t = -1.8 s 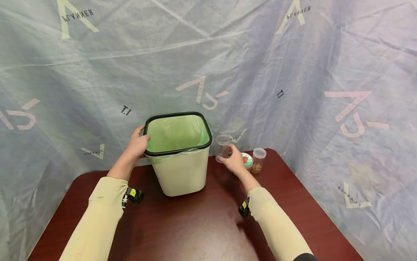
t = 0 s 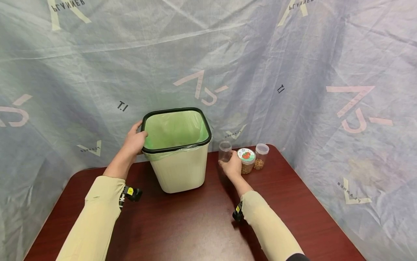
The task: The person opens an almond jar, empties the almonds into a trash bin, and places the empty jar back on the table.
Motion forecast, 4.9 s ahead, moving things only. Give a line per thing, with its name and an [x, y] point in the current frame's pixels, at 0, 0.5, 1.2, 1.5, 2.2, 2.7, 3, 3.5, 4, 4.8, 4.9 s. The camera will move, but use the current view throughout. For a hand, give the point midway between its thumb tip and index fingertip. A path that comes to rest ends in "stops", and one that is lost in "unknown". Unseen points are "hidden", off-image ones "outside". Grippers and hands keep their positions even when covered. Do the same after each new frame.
left hand: [142, 126] [142, 126] [142, 126] [142, 127] [142, 126] [142, 127] [142, 127] [143, 128] [141, 124] [134, 147] [134, 153]
right hand: [225, 156] [225, 159] [225, 164] [228, 168] [246, 168] [246, 167] [247, 165] [245, 164] [246, 164] [249, 166] [248, 167]

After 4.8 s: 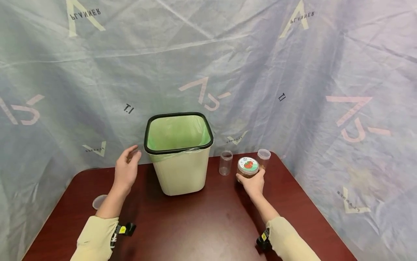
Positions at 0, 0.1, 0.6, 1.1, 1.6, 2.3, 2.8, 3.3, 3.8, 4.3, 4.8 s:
wide clear almond jar: [248, 173] [247, 174] [243, 177] [233, 180] [219, 190] [203, 200] [197, 204] [195, 205] [197, 201] stops
jar lid with fruit label: [248, 165] [248, 166] [243, 168] [229, 172] [212, 181] [193, 195] [186, 200] [182, 202] [183, 200] [183, 197] [185, 196]
left hand: [138, 148] [138, 153] [149, 169] [164, 184] [176, 189] [189, 200] [191, 201] [188, 205] [189, 202] [189, 196] [185, 199]
right hand: [249, 171] [248, 172] [243, 175] [231, 179] [215, 188] [199, 199] [193, 203] [193, 204] [195, 202] [195, 200] [197, 198]

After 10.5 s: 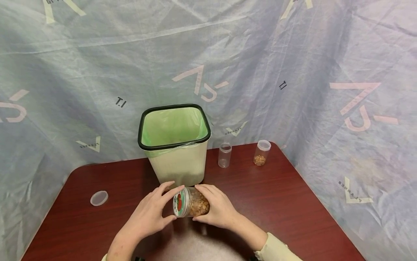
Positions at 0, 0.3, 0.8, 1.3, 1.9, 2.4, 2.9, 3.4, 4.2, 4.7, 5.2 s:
jar lid with fruit label: [180, 202] [180, 202] [179, 202] [178, 205] [177, 206] [176, 208] [174, 208] [164, 208] [149, 212] [131, 213] [111, 224]
left hand: [180, 203] [181, 204] [179, 203] [179, 206] [179, 208] [182, 210] [179, 208] [169, 208] [152, 210] [134, 213] [115, 224]

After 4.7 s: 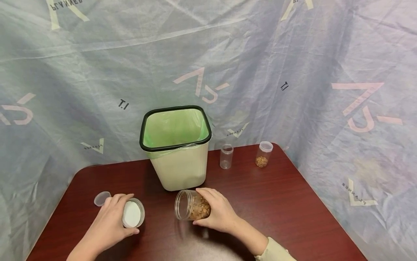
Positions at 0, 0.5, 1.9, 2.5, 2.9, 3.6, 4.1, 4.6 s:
jar lid with fruit label: [133, 214] [114, 223] [98, 223] [94, 222] [91, 220] [92, 222] [93, 226] [93, 226]
left hand: [136, 214] [117, 224] [96, 225] [92, 224] [89, 223] [88, 225] [85, 210] [105, 178]

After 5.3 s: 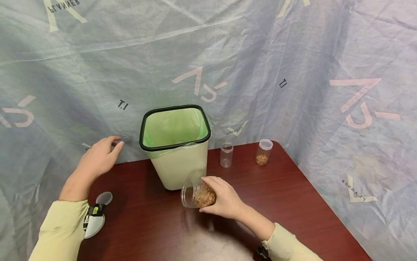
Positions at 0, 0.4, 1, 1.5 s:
wide clear almond jar: [199, 196] [200, 189] [202, 179] [208, 165]
left hand: [123, 141] [131, 128] [145, 123] [147, 124]
right hand: [201, 195] [202, 189] [204, 180] [210, 167]

